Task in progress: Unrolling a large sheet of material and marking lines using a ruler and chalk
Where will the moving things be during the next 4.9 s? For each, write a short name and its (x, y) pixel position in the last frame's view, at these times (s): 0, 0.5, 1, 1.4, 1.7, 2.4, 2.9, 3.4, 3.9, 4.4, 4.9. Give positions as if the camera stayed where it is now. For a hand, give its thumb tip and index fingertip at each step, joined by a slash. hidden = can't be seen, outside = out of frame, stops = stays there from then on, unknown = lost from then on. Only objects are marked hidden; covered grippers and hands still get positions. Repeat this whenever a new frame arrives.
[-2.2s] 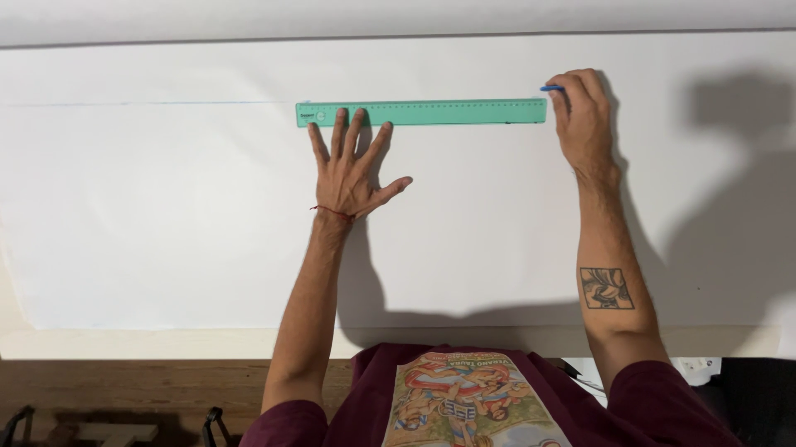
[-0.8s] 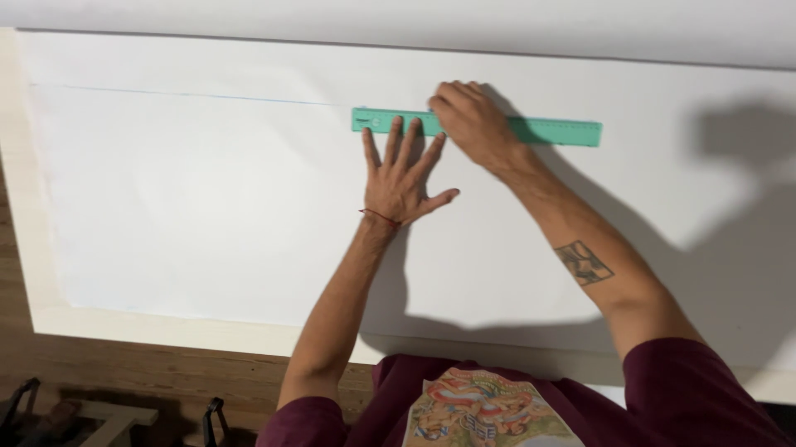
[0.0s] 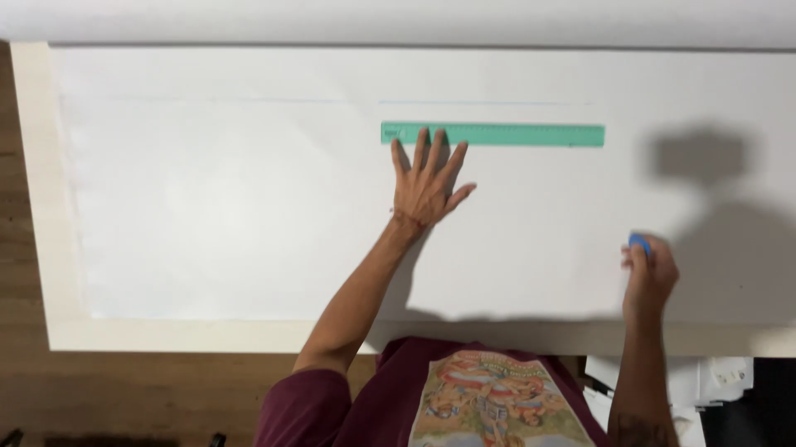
green plastic ruler: (493, 134) (636, 151) (678, 118) (679, 116) (678, 118) (678, 118) (688, 115) (682, 115) (685, 114) (683, 124) (772, 140)
blue tailor's chalk: (639, 243) (731, 222) (768, 150) (770, 147) (771, 148) (770, 146) (765, 103) (733, 104) (568, 98) outside outside
left hand: (478, 183)/(466, 139) (614, 206)/(604, 155) (653, 183)/(647, 127) (654, 182)/(648, 126) (651, 181)/(646, 126) (652, 181)/(646, 126) (662, 180)/(652, 124) (661, 179)/(650, 122) (664, 178)/(640, 130) (657, 184)/(646, 135) (740, 191)/(733, 147)
right hand: (635, 241)/(634, 233) (729, 218)/(730, 210) (768, 151)/(765, 147) (773, 150)/(768, 146) (774, 148)/(768, 146) (775, 146)/(770, 142) (772, 108)/(767, 102) (740, 103)/(733, 103) (579, 94)/(579, 101) (795, 206)/(795, 203) outside

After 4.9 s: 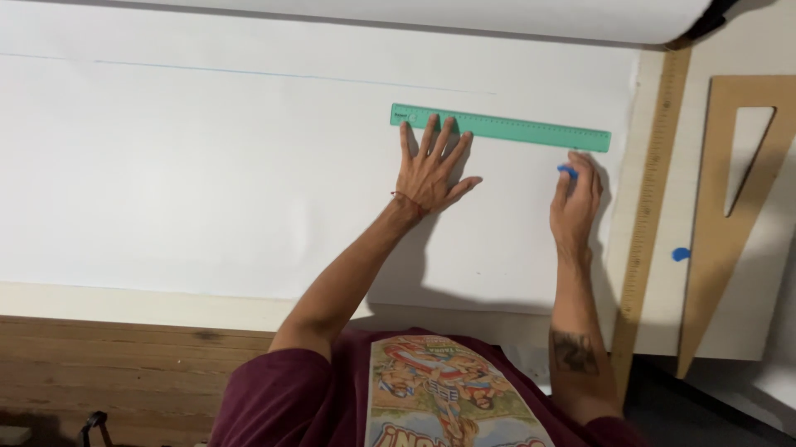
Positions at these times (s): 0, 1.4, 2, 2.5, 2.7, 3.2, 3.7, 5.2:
green plastic ruler: (500, 128) (537, 106) (538, 105) (539, 106) (540, 106) (541, 106) (527, 136) (371, 228)
blue tailor's chalk: (567, 171) (540, 103) (497, 91) (498, 90) (496, 91) (625, 99) (659, 117) (608, 242)
left hand: (479, 180)/(470, 134) (507, 167)/(496, 115) (508, 167)/(494, 115) (508, 168)/(495, 115) (508, 168)/(495, 115) (509, 167)/(496, 113) (493, 187)/(486, 144) (479, 307)/(471, 256)
right hand: (567, 171)/(568, 160) (540, 106)/(538, 98) (506, 97)/(490, 93) (504, 95)/(490, 93) (498, 95)/(489, 95) (633, 110)/(611, 103) (658, 118)/(654, 110) (599, 222)/(607, 222)

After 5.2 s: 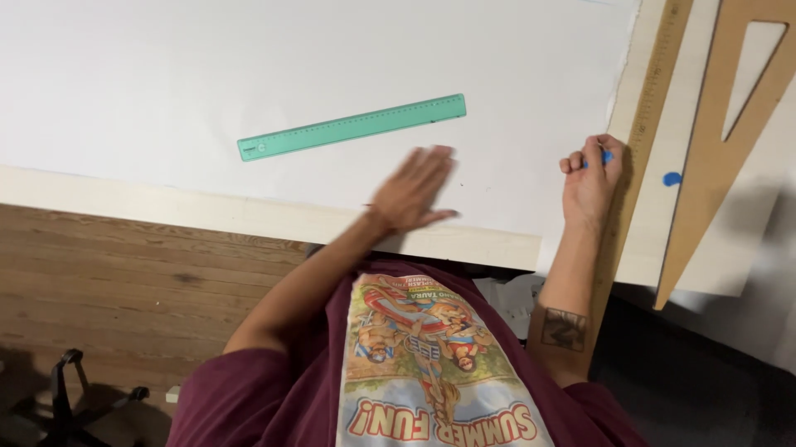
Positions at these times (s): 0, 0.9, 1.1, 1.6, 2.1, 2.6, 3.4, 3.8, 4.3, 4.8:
green plastic ruler: (353, 127) (351, 134) (342, 143) (329, 152) (270, 144) (194, 116) (196, 113) (193, 116) (184, 121) (189, 125)
blue tailor's chalk: (598, 159) (580, 153) (494, 141) (337, 140) (279, 114) (188, 86) (170, 86) (167, 89) (163, 99) (169, 99)
left hand: (461, 220)/(456, 165) (372, 173)/(359, 142) (355, 179)/(343, 144) (250, 220)/(234, 205) (182, 266)/(177, 252) outside outside outside outside outside
right hand: (591, 138)/(599, 138) (564, 133)/(564, 146) (466, 140)/(471, 136) (325, 158)/(329, 139) (265, 145)/(278, 120) (189, 118)/(187, 91) (164, 113)/(168, 87) (162, 113)/(166, 89) (152, 114)/(158, 91) (161, 124)/(165, 88)

